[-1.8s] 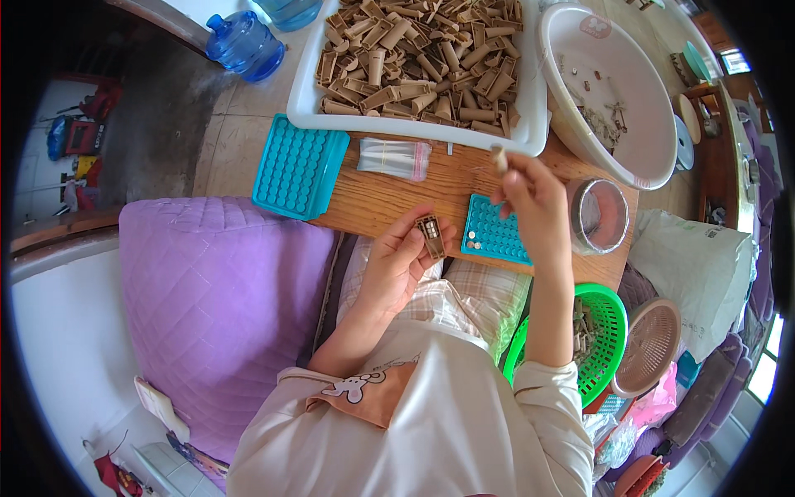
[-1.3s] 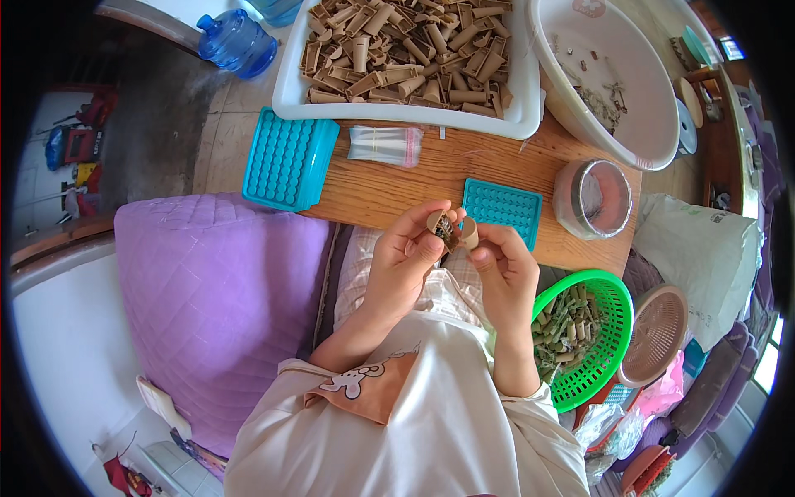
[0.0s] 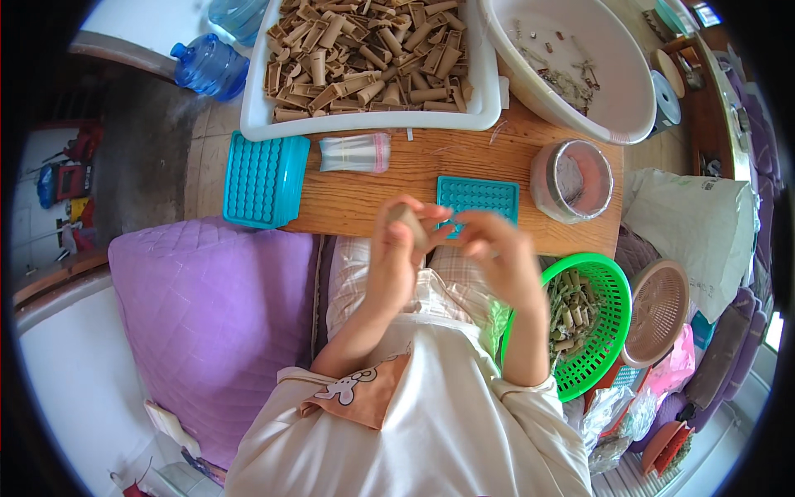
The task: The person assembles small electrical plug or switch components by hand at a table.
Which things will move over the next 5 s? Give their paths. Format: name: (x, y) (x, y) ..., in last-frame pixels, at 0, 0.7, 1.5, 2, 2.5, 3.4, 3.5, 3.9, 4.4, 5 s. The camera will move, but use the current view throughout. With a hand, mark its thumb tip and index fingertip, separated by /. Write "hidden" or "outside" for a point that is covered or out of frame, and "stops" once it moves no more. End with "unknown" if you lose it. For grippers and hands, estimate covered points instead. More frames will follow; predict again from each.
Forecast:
brown half shell with wired light module: (405, 229) (425, 222) (422, 243) (433, 256) (449, 270) (497, 286) (514, 274) hidden hidden hidden
brown plastic half shell: (411, 225) (429, 218) (427, 243) (437, 256) (453, 271) (501, 287) (516, 276) hidden hidden hidden
left hand: (396, 225)/(420, 204) (403, 213)/(425, 196) (393, 227)/(441, 225) (424, 238)/(452, 240) (459, 274)/(459, 249) (521, 319)/(517, 260) (514, 316)/(512, 258) (383, 85)/(375, 76) (375, 61)/(363, 47) (371, 64)/(370, 61)
right hand: (473, 235)/(474, 213) (581, 165)/(577, 158) (463, 240)/(461, 223) (461, 245)/(456, 238) (486, 245)/(461, 256) (498, 293)/(482, 281) (525, 293)/(513, 282) (597, 326)/(600, 315) (638, 121)/(633, 110) (570, 112)/(563, 90)

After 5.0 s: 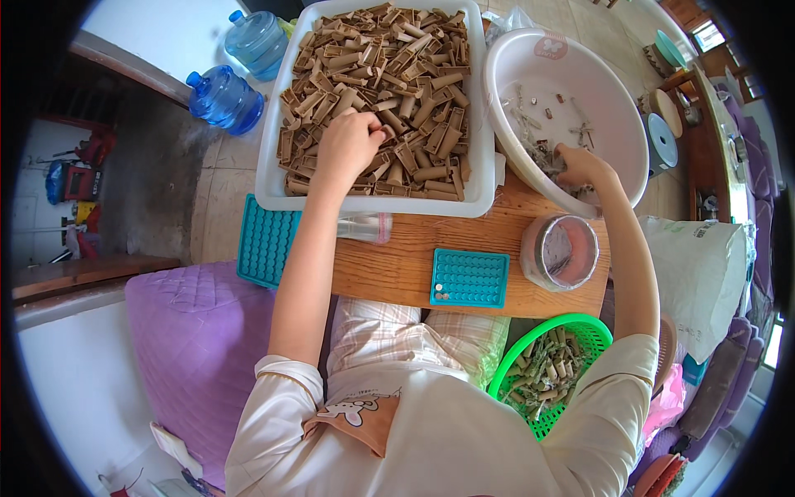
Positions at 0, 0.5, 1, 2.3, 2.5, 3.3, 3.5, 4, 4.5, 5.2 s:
brown plastic half shell: hidden hidden (368, 121) (420, 308) (415, 319) (396, 310) hidden hidden hidden (389, 361)
light module with silver wire bundle: hidden (622, 139) (636, 141) (485, 300) (486, 307) (456, 355) (471, 308) (453, 343) (432, 318) (417, 364)
left hand: (375, 137)/(374, 134) (359, 138)/(371, 132) (371, 125)/(370, 118) (444, 309)/(442, 302) (443, 321)/(444, 300) (417, 310)/(423, 295) (452, 353)/(455, 340) (425, 358)/(431, 346) (425, 358)/(420, 351) (423, 367)/(409, 350)
right hand: (562, 177)/(557, 153) (623, 119)/(618, 111) (646, 142)/(627, 117) (498, 295)/(489, 276) (502, 305)/(492, 291) (484, 351)/(483, 343) (495, 325)/(503, 323) (471, 345)/(475, 346) (441, 382)/(450, 328) (426, 367)/(423, 351)

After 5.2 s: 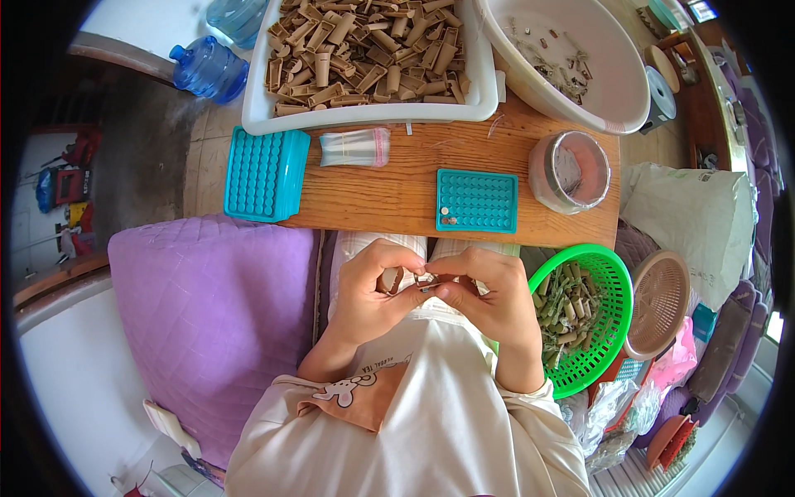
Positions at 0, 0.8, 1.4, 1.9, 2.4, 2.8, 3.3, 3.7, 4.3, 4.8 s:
brown plastic half shell: (395, 282) (427, 247) (429, 250) (409, 245) (423, 249) (431, 257) (433, 259) (412, 254) stops
light module with silver wire bundle: (429, 285) (439, 256) (433, 258) (425, 262) (429, 256) (407, 253) (435, 261) (412, 257) (422, 259) (419, 260)
silver button battery: (452, 221) (452, 221) (452, 221) (452, 221) (452, 221) (452, 221) (452, 221) (452, 220) (422, 242) hidden
left hand: (435, 289)/(419, 265) (403, 240)/(422, 213) (434, 268)/(438, 225) (391, 242)/(410, 211) (401, 248)/(424, 221) (438, 269)/(439, 240) (434, 264)/(439, 244) (406, 246)/(416, 230) (418, 245)/(429, 231) (415, 243)/(432, 238)
right hand: (440, 287)/(435, 267) (444, 267)/(453, 257) (447, 272)/(449, 263) (433, 291)/(446, 282) (444, 276)/(453, 251) (432, 261)/(444, 238) (433, 268)/(439, 240) (459, 220)/(459, 201) (434, 250)/(432, 239) (453, 213)/(451, 202)

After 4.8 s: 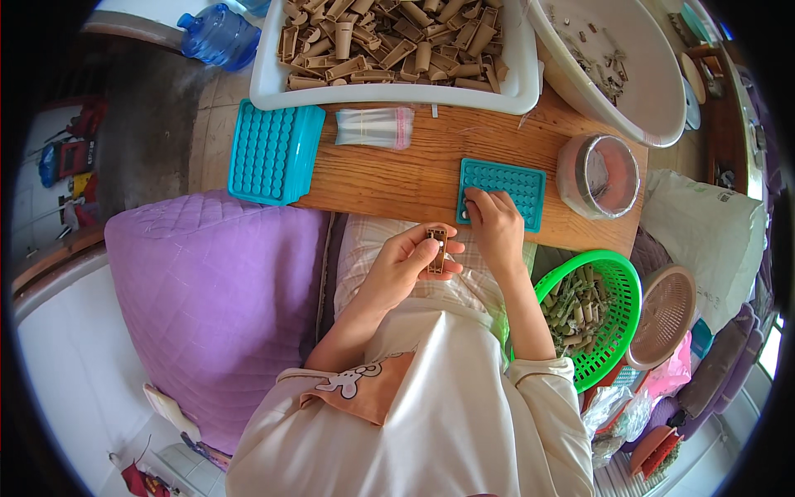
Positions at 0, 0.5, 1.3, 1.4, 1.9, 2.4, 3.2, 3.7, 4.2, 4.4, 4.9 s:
brown plastic half shell: (435, 250) (433, 245) (443, 243) (444, 242) (455, 258) (419, 243) (425, 201) (448, 222) (469, 221) (464, 236) (488, 224)
light module with silver wire bundle: (436, 255) (439, 249) (443, 240) (444, 240) (455, 257) (421, 242) (425, 202) (452, 225) (440, 186) (437, 180) hidden
brown plastic half shell: hidden hidden hidden hidden hidden (431, 46) (497, 182) (468, 223) (478, 223) (467, 225) (492, 220)
silver button battery: (468, 203) (439, 238) hidden hidden hidden hidden hidden hidden hidden hidden hidden
silver button battery: (466, 214) (466, 214) (449, 245) (450, 245) hidden hidden hidden hidden hidden hidden hidden
left hand: (434, 238)/(451, 232) (434, 240)/(446, 227) (442, 243)/(454, 226) (447, 245)/(456, 227) (456, 270)/(470, 254) (424, 236)/(438, 216) (408, 195)/(417, 166) (453, 242)/(450, 196) (475, 250)/(476, 199) (487, 255)/(478, 208) (495, 242)/(504, 214)
right hand: (473, 205)/(473, 193) (454, 249)/(451, 236) (460, 242)/(463, 232) (458, 245)/(458, 235) (479, 144)/(465, 112) (440, 53)/(438, 49) (484, 201)/(482, 168) (465, 241)/(475, 214) (461, 242)/(479, 223) (451, 245)/(459, 226) (466, 245)/(470, 241)

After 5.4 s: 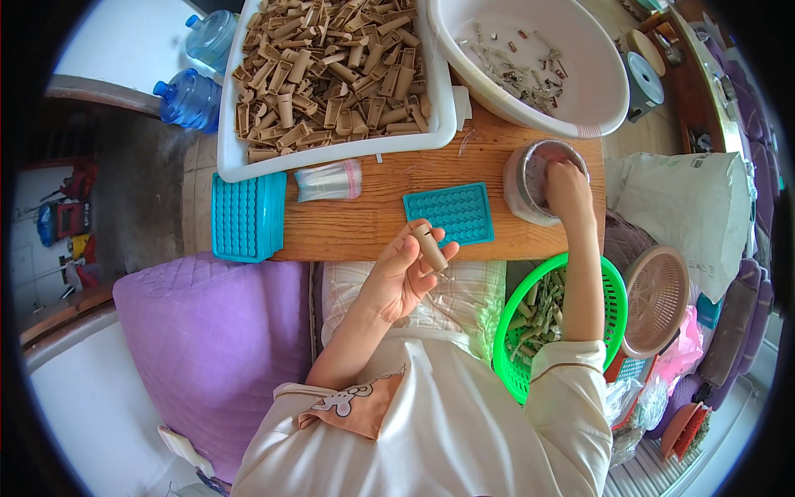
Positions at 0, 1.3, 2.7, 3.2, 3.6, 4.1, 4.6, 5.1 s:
brown plastic half shell: (427, 248) (411, 258) (411, 296) (417, 293) (415, 284) (424, 272) (405, 262) (446, 322)
brown plastic half shell: (432, 246) (415, 256) (414, 296) (421, 293) (418, 284) (428, 272) (408, 260) (447, 318)
left hand: (404, 238)/(423, 224) (390, 239)/(418, 236) (387, 277)/(421, 266) (396, 270)/(425, 270) (397, 261)/(430, 262) (406, 245)/(435, 257) (406, 268)/(415, 244) (441, 358)/(426, 304)
right hand: (548, 178)/(547, 173) (552, 161)/(550, 157) (437, 284)/(435, 280) (447, 280)/(445, 284) (438, 267)/(438, 263) (442, 255)/(440, 254) (477, 249)/(461, 250) (462, 329)/(430, 306)

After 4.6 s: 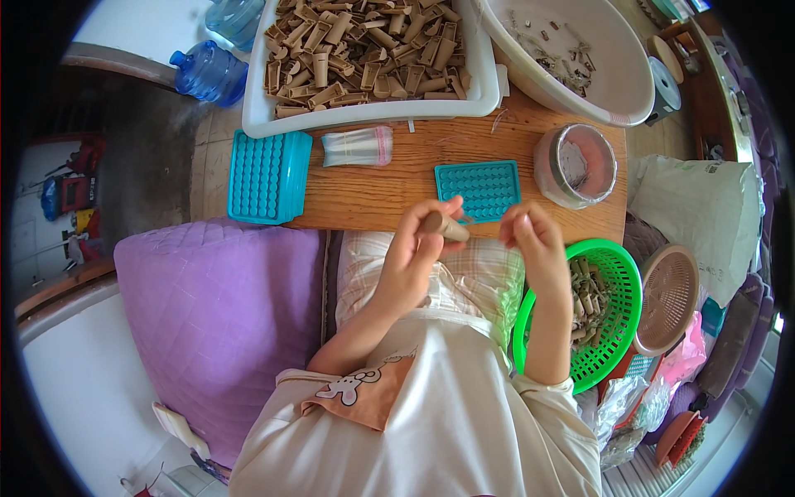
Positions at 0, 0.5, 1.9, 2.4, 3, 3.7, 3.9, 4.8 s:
green plastic basket: (581, 313) (581, 313) (574, 315) (576, 317) (644, 307) (693, 318) stops
tan plastic basket: (667, 298) (667, 298) (668, 301) (702, 274) (723, 254) (631, 289) (623, 315) (564, 341)
brown plastic half shell: (443, 227) (486, 290) hidden hidden hidden hidden hidden hidden
brown plastic half shell: (447, 225) (488, 286) hidden hidden hidden hidden hidden hidden
left hand: (445, 232)/(454, 210) (477, 330)/(465, 271) (646, 280)/(638, 250) (679, 267)/(674, 250) (636, 230)/(635, 194) (517, 292)/(525, 247) (523, 299)/(527, 255) (500, 290)/(495, 271)
right hand: (515, 220)/(497, 223) (504, 297)/(469, 274) (537, 372)/(537, 363) (529, 377)/(538, 363) (600, 319)/(600, 312) (624, 374)/(625, 346) (610, 396)/(616, 372) (628, 356)/(628, 357)

